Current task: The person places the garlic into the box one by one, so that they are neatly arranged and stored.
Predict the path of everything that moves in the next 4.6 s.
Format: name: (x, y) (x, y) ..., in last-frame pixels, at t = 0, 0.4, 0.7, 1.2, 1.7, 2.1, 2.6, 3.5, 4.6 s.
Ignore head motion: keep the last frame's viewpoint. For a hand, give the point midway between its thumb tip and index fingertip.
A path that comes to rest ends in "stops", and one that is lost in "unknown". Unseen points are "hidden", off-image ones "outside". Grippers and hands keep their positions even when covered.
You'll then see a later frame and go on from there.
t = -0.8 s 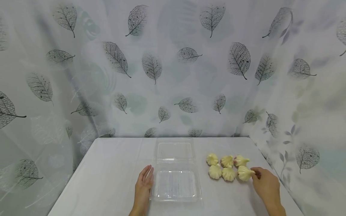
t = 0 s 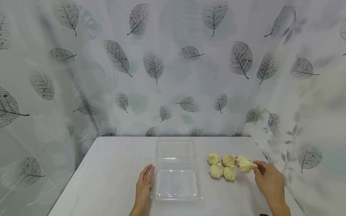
garlic bulb: (245, 166) (240, 163) (237, 162) (228, 163) (219, 162) (214, 162) (207, 162) (200, 163) (192, 168)
right hand: (256, 166) (250, 163) (247, 161) (238, 161) (229, 161) (223, 161) (216, 161) (208, 161) (200, 165)

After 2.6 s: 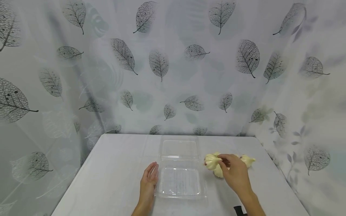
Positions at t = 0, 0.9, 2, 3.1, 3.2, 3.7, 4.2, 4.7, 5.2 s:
garlic bulb: (211, 161) (204, 162) (196, 166) (194, 172) stops
right hand: (220, 160) (212, 161) (204, 164) (199, 167) (199, 167) (199, 167) (201, 165) (209, 163) (217, 163)

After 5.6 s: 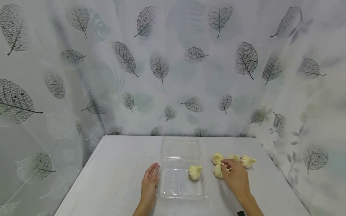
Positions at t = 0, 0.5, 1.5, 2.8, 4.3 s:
garlic bulb: hidden hidden (232, 174) (232, 169) (217, 163)
right hand: (224, 165) (230, 165) (237, 167) (238, 164) (223, 160)

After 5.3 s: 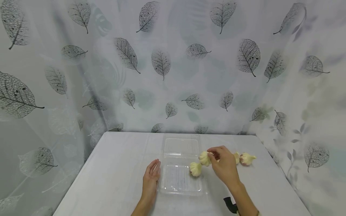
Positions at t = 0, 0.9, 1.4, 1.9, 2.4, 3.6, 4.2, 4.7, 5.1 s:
garlic bulb: (205, 158) (195, 158) (190, 160) (187, 161) (186, 163) (182, 169) stops
right hand: (210, 154) (199, 154) (193, 156) (190, 157) (188, 159) (186, 163) (187, 162) (198, 159) (211, 157)

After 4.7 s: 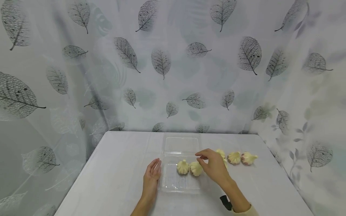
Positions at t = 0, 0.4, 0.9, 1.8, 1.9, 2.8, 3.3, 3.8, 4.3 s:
garlic bulb: (221, 167) (221, 167) (221, 167) (221, 167) (221, 167) (220, 161) (218, 157) (211, 154) (205, 155)
right hand: (198, 158) (211, 156) (223, 158) (226, 160) (226, 160) (227, 157) (224, 153) (218, 150) (211, 149)

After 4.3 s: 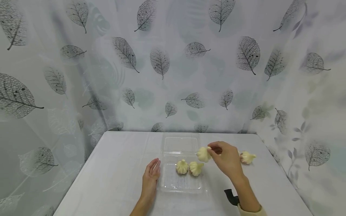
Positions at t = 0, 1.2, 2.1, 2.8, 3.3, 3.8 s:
garlic bulb: (204, 154) (185, 156) (174, 159) (170, 161) (169, 164) (170, 166)
right hand: (210, 149) (190, 150) (177, 153) (173, 156) (171, 158) (171, 160)

